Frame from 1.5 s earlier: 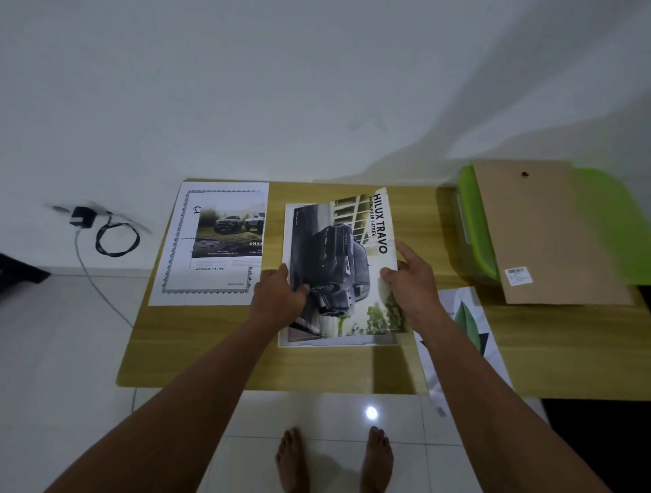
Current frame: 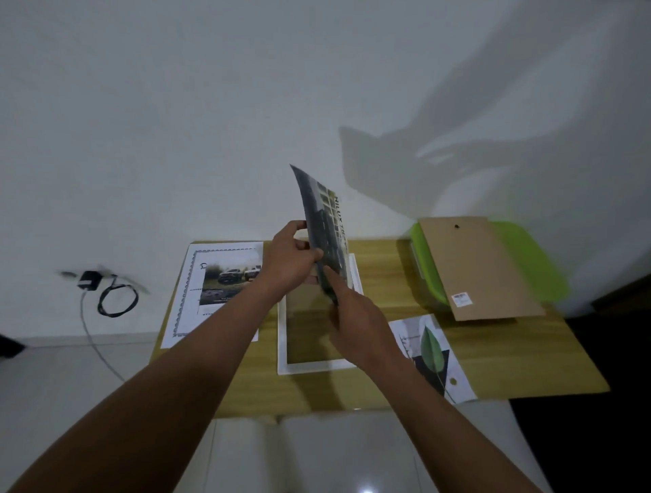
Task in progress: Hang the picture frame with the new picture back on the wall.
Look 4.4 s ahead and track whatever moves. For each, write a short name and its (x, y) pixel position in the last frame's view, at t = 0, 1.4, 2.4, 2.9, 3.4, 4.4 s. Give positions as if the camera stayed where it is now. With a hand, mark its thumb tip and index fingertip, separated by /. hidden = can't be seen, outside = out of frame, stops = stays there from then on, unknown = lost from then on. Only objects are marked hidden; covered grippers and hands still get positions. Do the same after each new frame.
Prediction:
large Hilux car brochure: (322, 232) (438, 395) (433, 383) (450, 376) stops
Document Frame A4 sheet: (209, 297) (209, 297) (209, 297) (209, 297) (209, 297) (214, 328)
left hand: (321, 249)/(314, 225) (425, 402)/(406, 371) (427, 380)/(413, 353) (369, 347)/(356, 328) (225, 309)/(220, 294) (218, 301)/(220, 295)
right hand: (327, 312)/(325, 259) (503, 424)/(497, 396) (472, 387)/(472, 362) (409, 348)/(406, 325) (244, 328)/(248, 307) (218, 364)/(231, 346)

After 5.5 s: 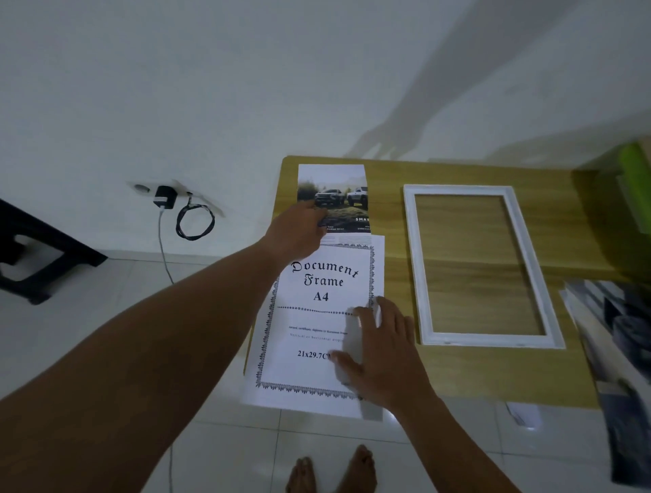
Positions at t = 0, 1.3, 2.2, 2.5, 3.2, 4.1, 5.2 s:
Document Frame A4 sheet: (319, 320) (308, 331) (433, 252) (543, 236) (575, 207) (464, 269) (464, 257)
left hand: (324, 224)/(321, 216) (248, 300)/(247, 294) (366, 178)/(383, 148) (581, 130)/(606, 114) (551, 182)/(495, 191) (431, 255)/(411, 235) (461, 284)/(431, 235)
right hand: (330, 353)/(354, 308) (323, 354)/(350, 318) (532, 286)/(544, 246) outside outside (529, 276)/(545, 244) (511, 307)/(518, 259)

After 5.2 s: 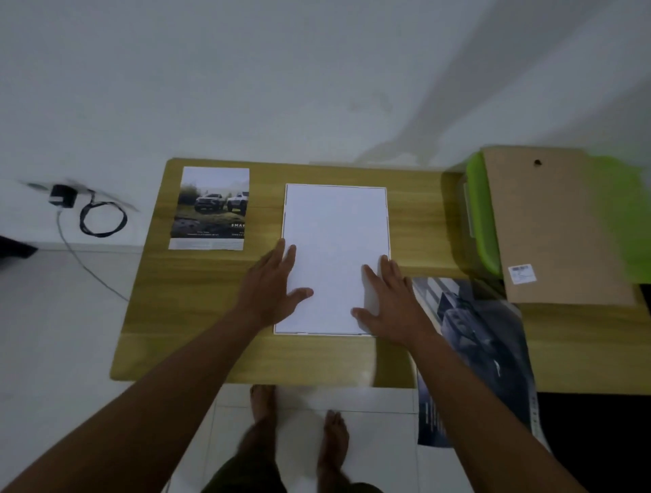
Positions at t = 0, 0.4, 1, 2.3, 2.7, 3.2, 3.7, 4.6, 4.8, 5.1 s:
Document Frame A4 sheet: (334, 258) (333, 264) (325, 269) (325, 269) (325, 269) (325, 269) hidden hidden hidden hidden
brown backing board: (554, 226) (554, 226) (554, 226) (534, 241) (428, 244) (330, 272) (336, 264) stops
left hand: (311, 288)/(290, 242) (307, 294)/(287, 251) (475, 237)/(460, 217) (505, 238)/(489, 223) (383, 255)/(368, 224) (282, 282)/(270, 246) (296, 277)/(283, 244) (297, 281)/(293, 266) (306, 286)/(293, 266) (304, 290)/(283, 257)
right hand: (353, 307)/(369, 262) (362, 299)/(378, 264) (524, 253)/(538, 229) (613, 274)/(620, 240) (499, 287)/(508, 247) (381, 310)/(385, 280) (397, 294)/(393, 264) (375, 296)/(388, 267) (377, 301)/(389, 263) (360, 309)/(388, 262)

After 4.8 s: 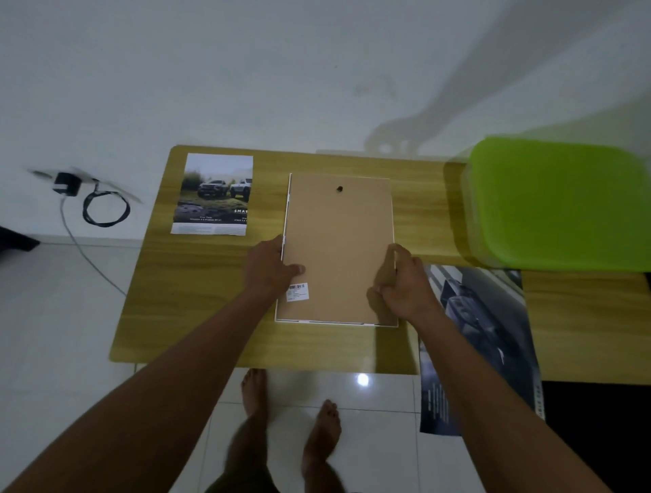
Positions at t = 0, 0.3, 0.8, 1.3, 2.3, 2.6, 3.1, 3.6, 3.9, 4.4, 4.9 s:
white A4 picture frame: (338, 250) (337, 249) (339, 250) (340, 252) (340, 251) (340, 251) (341, 252) (340, 247) (341, 231) (336, 187) (381, 207)
brown backing board: (338, 248) (337, 250) (339, 250) (341, 252) (340, 251) (340, 251) (341, 252) (340, 247) (341, 231) (341, 188) hidden
left hand: (309, 270)/(296, 250) (306, 275)/(285, 242) (316, 278)/(281, 235) (320, 268)/(303, 210) (320, 264)/(299, 217) (318, 268)/(299, 231) (299, 265)/(280, 249) (296, 265)/(297, 252) (295, 253)/(292, 222) (299, 233)/(296, 174) (423, 350)/(420, 210)
right hand: (379, 287)/(392, 249) (362, 294)/(391, 247) (360, 299)/(393, 242) (355, 269)/(385, 215) (364, 260)/(382, 233) (362, 280)/(381, 249) (360, 285)/(387, 246) (360, 277)/(394, 237) (372, 259)/(407, 225) (363, 177)/(388, 155) (545, 197)/(528, 121)

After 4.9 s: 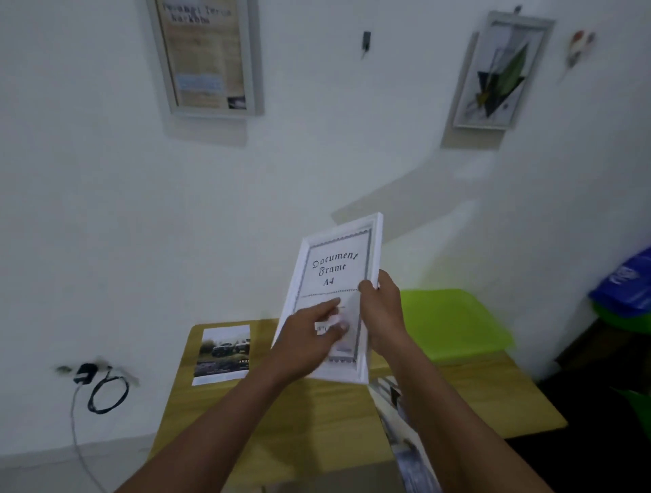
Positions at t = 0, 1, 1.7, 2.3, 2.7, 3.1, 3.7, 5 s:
white A4 picture frame: (331, 297) (371, 164) (364, 114) stops
Document Frame A4 sheet: (331, 297) (369, 167) (361, 117) (360, 123) stops
left hand: (347, 324)/(340, 295) (328, 146)/(316, 88) (327, 102)/(318, 48) (328, 113)/(316, 64) (326, 113)/(315, 63) (326, 112)/(315, 62) (328, 113)/(313, 62) (402, 91)/(391, 79)
right hand: (364, 286)/(357, 273) (416, 137)/(439, 102) (400, 95)/(422, 54) (395, 103)/(419, 61) (396, 101)/(421, 63) (397, 101)/(423, 64) (397, 102)/(418, 71) (451, 108)/(462, 98)

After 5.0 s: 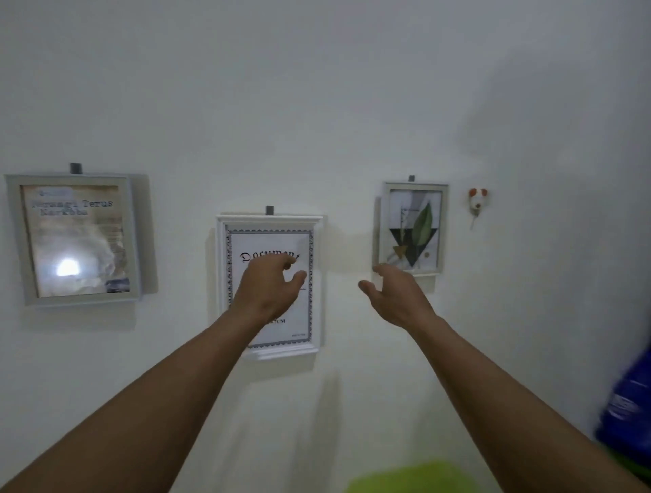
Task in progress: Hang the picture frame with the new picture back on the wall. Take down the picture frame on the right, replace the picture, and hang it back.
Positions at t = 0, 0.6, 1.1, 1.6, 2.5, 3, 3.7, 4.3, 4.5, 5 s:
small frame with leaf picture: (412, 229) (412, 229) (422, 230) (429, 229) outside outside outside outside outside outside
left hand: (303, 269)/(293, 255) (398, 242)/(381, 231) (389, 246)/(389, 215) (389, 245)/(387, 204) outside outside outside outside outside outside
right hand: (363, 279)/(376, 264) (462, 243)/(470, 236) (445, 239)/(447, 226) (456, 239)/(465, 208) outside/(306, 475) outside outside outside outside outside

